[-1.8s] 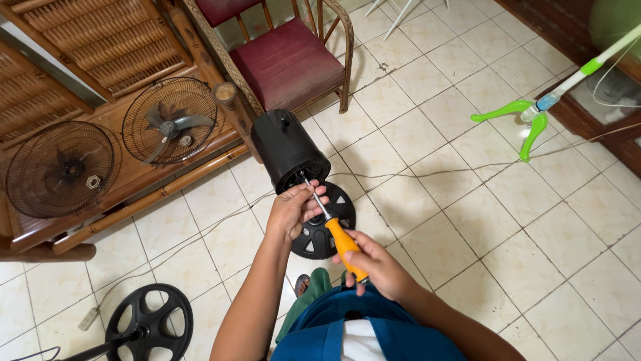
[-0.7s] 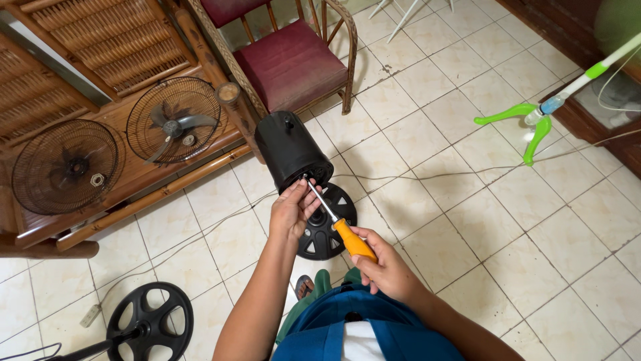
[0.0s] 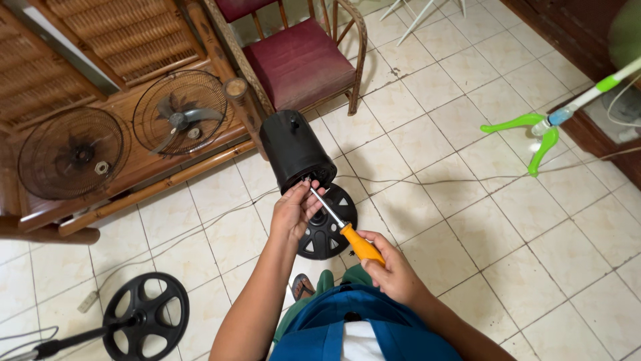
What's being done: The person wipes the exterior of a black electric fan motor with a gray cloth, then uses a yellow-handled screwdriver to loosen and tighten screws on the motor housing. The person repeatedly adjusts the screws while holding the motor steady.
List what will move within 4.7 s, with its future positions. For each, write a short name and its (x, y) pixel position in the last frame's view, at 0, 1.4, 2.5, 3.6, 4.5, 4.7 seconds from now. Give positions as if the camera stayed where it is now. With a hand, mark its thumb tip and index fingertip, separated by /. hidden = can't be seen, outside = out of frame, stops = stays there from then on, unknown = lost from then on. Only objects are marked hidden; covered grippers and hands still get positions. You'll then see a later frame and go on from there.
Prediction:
yellow-handled screwdriver: (349, 232) outside outside (301, 329) (309, 304) (309, 301)
left hand: (304, 183)/(310, 182) outside outside outside (239, 205)/(234, 192) (249, 186)/(239, 173)
right hand: (365, 261)/(358, 234) outside outside (316, 347)/(310, 329) (318, 325)/(316, 301) (317, 322)/(315, 298)

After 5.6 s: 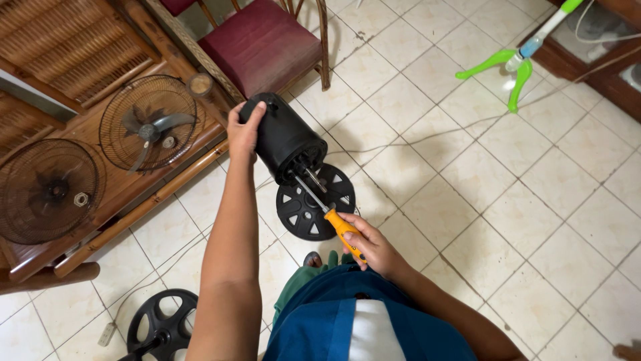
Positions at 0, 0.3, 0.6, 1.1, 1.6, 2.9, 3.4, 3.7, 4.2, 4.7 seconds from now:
yellow-handled screwdriver: (333, 217) (331, 220) (342, 228) (354, 237) (363, 228) (344, 211) (336, 215) (344, 231) (337, 223) (331, 253)
left hand: (261, 106)/(249, 104) (255, 103)/(240, 102) (265, 110)/(242, 111) (284, 112)/(270, 111) (298, 194)/(312, 198) (338, 187)/(345, 191) (332, 191)/(337, 194) (342, 209)/(348, 210) (318, 195)/(326, 196) (214, 130)/(207, 126)
right hand: (347, 233)/(338, 215) (345, 244)/(338, 221) (350, 254)/(349, 228) (359, 264)/(360, 236) (365, 251)/(371, 234) (452, 243)/(464, 242) (423, 256)/(413, 250) (420, 236)/(406, 230) (357, 242)/(345, 230) (351, 280)/(339, 245)

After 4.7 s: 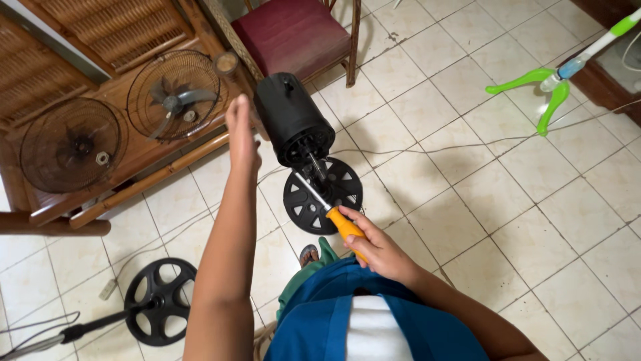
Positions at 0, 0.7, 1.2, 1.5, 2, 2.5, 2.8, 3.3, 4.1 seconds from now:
yellow-handled screwdriver: (335, 216) (330, 212) (330, 210) (331, 210) (331, 210) (333, 207) stops
left hand: (241, 101)/(235, 102) (274, 92)/(255, 87) (275, 91)/(262, 92) stops
right hand: (351, 239)/(343, 210) (344, 235)/(336, 207) (346, 233)/(337, 205) (347, 233)/(338, 205) (342, 234)/(335, 200) (348, 222)/(338, 201) (344, 221)/(335, 201) (342, 219)/(334, 203) (335, 229)/(330, 198)

